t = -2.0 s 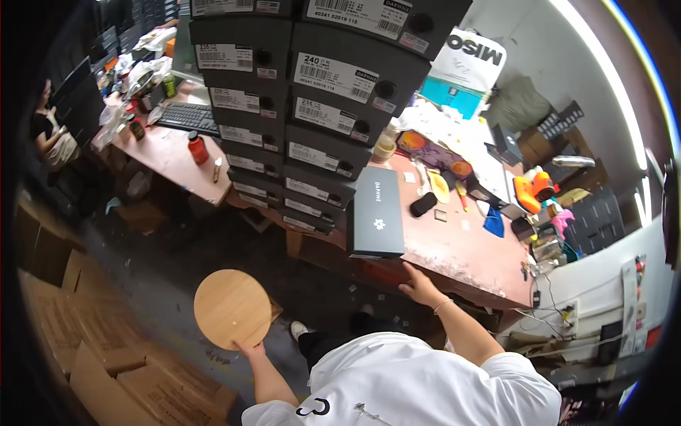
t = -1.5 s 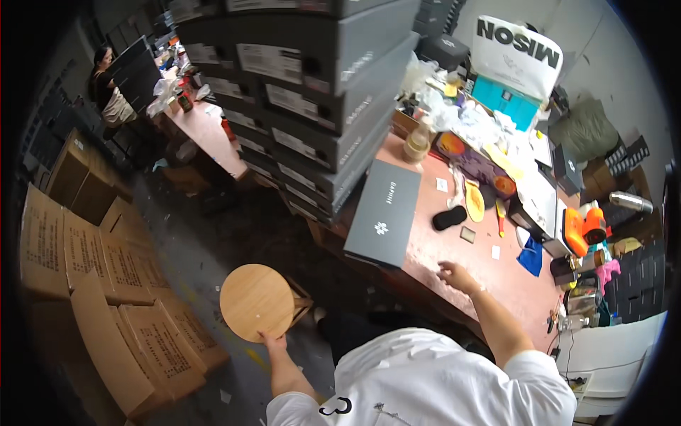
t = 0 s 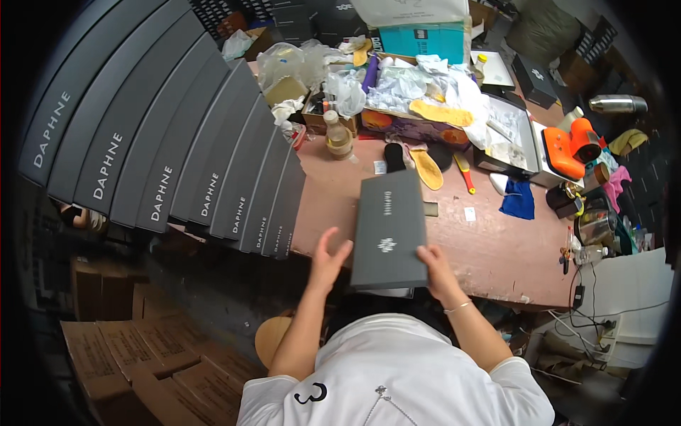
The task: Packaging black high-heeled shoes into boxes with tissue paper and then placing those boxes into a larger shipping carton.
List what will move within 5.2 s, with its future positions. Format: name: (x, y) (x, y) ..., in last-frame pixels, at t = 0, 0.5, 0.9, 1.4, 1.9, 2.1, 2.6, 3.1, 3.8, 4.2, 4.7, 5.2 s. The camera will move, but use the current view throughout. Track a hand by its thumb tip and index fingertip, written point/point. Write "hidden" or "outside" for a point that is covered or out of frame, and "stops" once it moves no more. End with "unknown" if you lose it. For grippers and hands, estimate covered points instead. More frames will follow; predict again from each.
gray shoebox lid: (389, 230) (319, 215) stops
gray shoebox base with white lining: (385, 292) (397, 240) (396, 237) (396, 237) (396, 237) (396, 237) (396, 237) (396, 237) (396, 237) (396, 237) (396, 237) (393, 226)
white translucent shoe wrapper: hidden hidden hidden hidden hidden hidden hidden hidden (407, 189) (407, 189) (407, 189) (402, 205)
white translucent shoe wrapper: hidden hidden hidden (392, 227) (392, 227) (392, 227) (392, 227) (390, 225) (456, 175) stops
white cards and small packets: hidden (400, 215) (400, 215) (400, 215) (396, 223) (365, 257) (373, 236) (360, 248) (369, 249) (377, 246) (377, 241) (377, 236)
left hand: (347, 243)/(335, 230) (369, 271)/(365, 260) (394, 312)/(396, 303) (346, 235)/(344, 232) (373, 243)/(375, 235) (363, 246)/(367, 243) (376, 234)/(377, 224) (361, 239)/(371, 233) (369, 242)/(370, 230) (376, 241)/(376, 226) (375, 250)/(367, 226) (365, 222)/(368, 217)
right hand: (418, 247)/(412, 248) (406, 273)/(414, 245) (410, 259)/(415, 249) (388, 255)/(394, 228) (391, 244)/(387, 230) (390, 244)/(385, 230) (368, 266)/(378, 244) (378, 266)/(388, 262) (397, 259)/(407, 235) (465, 252)/(460, 250) (382, 290)/(381, 275) (425, 249)/(448, 233)

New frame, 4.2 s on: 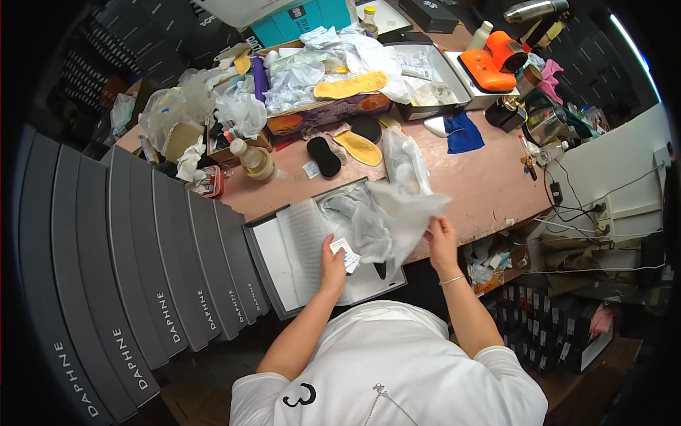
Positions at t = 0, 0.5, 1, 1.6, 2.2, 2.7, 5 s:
gray shoebox base with white lining: (358, 241) (358, 241) (352, 236) (350, 242) (349, 255) stops
black high-heeled shoe: (369, 232) (369, 232) (364, 229) (360, 234) (364, 228) (379, 237) (354, 234)
white translucent shoe wrapper: (360, 222) (360, 222) (355, 226) (351, 231) (353, 228) (373, 223) (294, 235)
white cards and small packets: (345, 255) (343, 254) (340, 253) hidden hidden hidden (346, 271)
left hand: (342, 249)/(333, 234) (346, 260)/(325, 241) (322, 242)/(321, 233) (338, 250)/(317, 235) (326, 241)/(334, 236) (338, 228)/(355, 226) (275, 242)/(274, 242)
right hand: (433, 216)/(427, 218) (376, 301)/(366, 285) (395, 239)/(409, 209) (391, 218)/(392, 208) (371, 208)/(364, 176) (380, 207)/(381, 190) (414, 257)/(397, 249)

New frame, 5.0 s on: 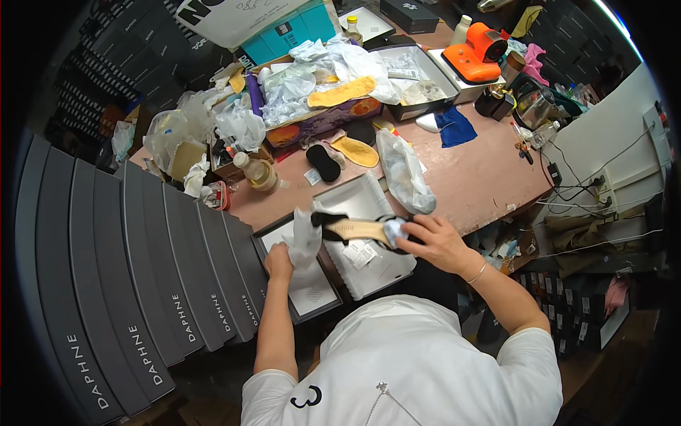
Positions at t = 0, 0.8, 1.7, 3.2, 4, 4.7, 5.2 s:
black high-heeled shoe: (360, 230) (335, 270) (343, 281) (330, 277) (343, 281) (345, 283) (346, 286)
white translucent shoe wrapper: (303, 239) (281, 242) stops
crumpled tissue ball: (395, 230) (366, 253) (336, 264) (357, 203) stops
left hand: (285, 248)/(284, 248) (318, 225)/(354, 234) (307, 270)/(344, 268) (298, 273)/(331, 264) (289, 263)/(313, 253) (307, 240)/(316, 237) (308, 238)/(323, 238)
right hand: (418, 246)/(401, 239) (396, 261)/(379, 264) (343, 272)/(331, 250) (360, 234)/(359, 222) (310, 272)/(325, 270) (314, 283)/(329, 275) (315, 289)/(334, 279)

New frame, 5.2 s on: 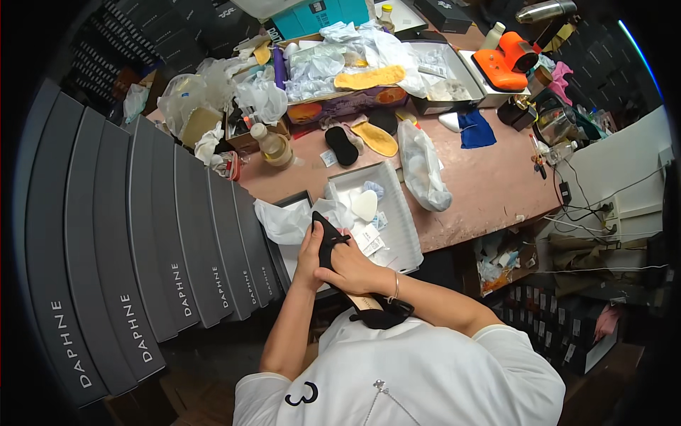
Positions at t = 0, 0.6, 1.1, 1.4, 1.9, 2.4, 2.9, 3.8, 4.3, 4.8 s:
black high-heeled shoe: (349, 275) (342, 260) (348, 271) (331, 268) (344, 253) (338, 258) (343, 258) (335, 256) (352, 257) (317, 243)
crumpled tissue ball: (373, 190) (373, 190) (373, 190) (373, 190) (373, 190) (373, 190) (373, 190) (351, 211) (345, 240) (308, 222)
white foam toe insert: (365, 206) (364, 208) (337, 255) (324, 251) (334, 240) (328, 246) (327, 244) (326, 240) hidden hidden
left hand: (316, 221)/(330, 223) (310, 253)/(353, 248) (346, 266)/(353, 262) (323, 257)/(337, 261) (324, 243)/(343, 242) (335, 253)/(336, 251) (338, 247)/(333, 246) (316, 249)/(335, 249) (340, 248)/(348, 248) (312, 233)/(330, 231)
right hand: (316, 274)/(337, 267) (370, 207)/(364, 204) (355, 260)/(344, 248) (352, 194)/(345, 188) (351, 249)/(344, 236) (366, 196)/(364, 179) (343, 246)/(342, 239) (357, 217)/(357, 204) (346, 246)/(348, 204) (332, 224)/(325, 177)

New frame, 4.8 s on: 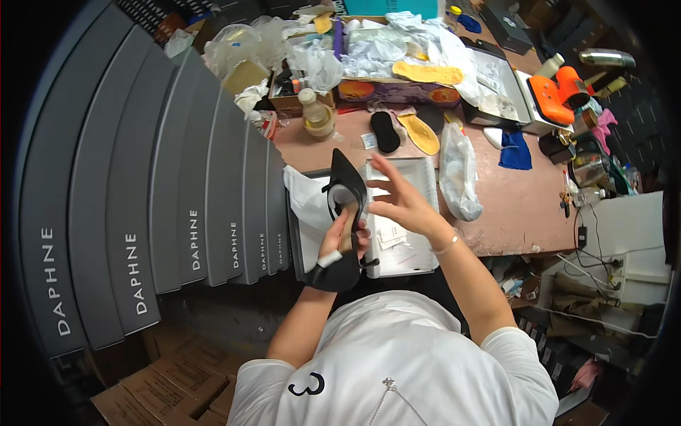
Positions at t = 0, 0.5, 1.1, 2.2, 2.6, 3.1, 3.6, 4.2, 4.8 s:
black high-heeled shoe: (345, 222) (344, 230) (357, 231) (358, 166) (351, 170) (356, 190) (341, 199) (318, 205) (317, 204)
white translucent shoe wrapper: (459, 171) (459, 171) (459, 171) (459, 171) (459, 171) (459, 171) (459, 171) (460, 166) (431, 187)
black oval sponge: (384, 132) (384, 132) (384, 132) (432, 114) (400, 181) (386, 234) (381, 250) (391, 122) (391, 122)
left hand: (343, 210)/(361, 213) (356, 223)/(381, 210) (326, 220)/(370, 224) (355, 158)/(363, 154) (359, 162)/(360, 159) (356, 185)/(368, 175) (342, 213)/(355, 197) (334, 211)/(322, 197) (423, 231)/(416, 211)
right hand: (370, 207)/(374, 158) (385, 270)/(381, 250) (392, 262)/(391, 260) (434, 120)/(439, 103) (425, 197)/(412, 173) (402, 254)/(385, 241) (402, 269)/(391, 249) (435, 168)/(447, 148) (427, 226)/(430, 202)

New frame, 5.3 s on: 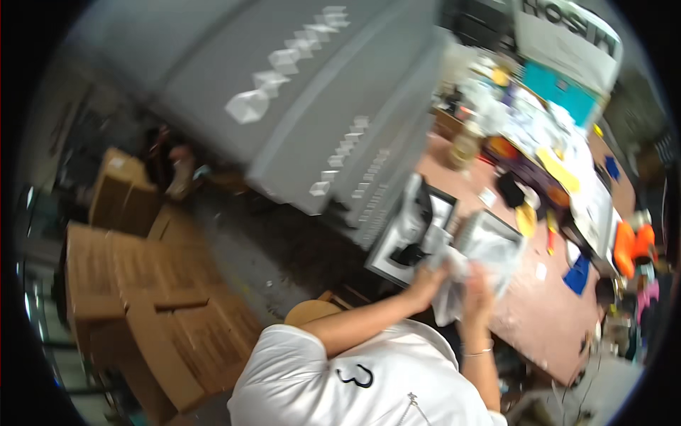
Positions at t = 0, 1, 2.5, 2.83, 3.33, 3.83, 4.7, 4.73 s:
black high-heeled shoe: (508, 269) (494, 291) (479, 297) (452, 270) (435, 281) (440, 281) stops
white translucent shoe wrapper: (458, 277) (456, 267) (502, 241) stops
left hand: (449, 260)/(453, 260) (463, 219)/(468, 228) (493, 246)/(488, 269) (444, 238)/(463, 264) (433, 248)/(452, 264) (434, 250)/(450, 269) (425, 256)/(442, 269) (426, 256)/(443, 268)
right hand: (463, 281)/(466, 266) (500, 319)/(519, 298) (511, 313)/(514, 294) (478, 273)/(485, 261) (448, 273)/(460, 245) (444, 275)/(467, 242) (435, 284)/(456, 251) (437, 286)/(457, 254)

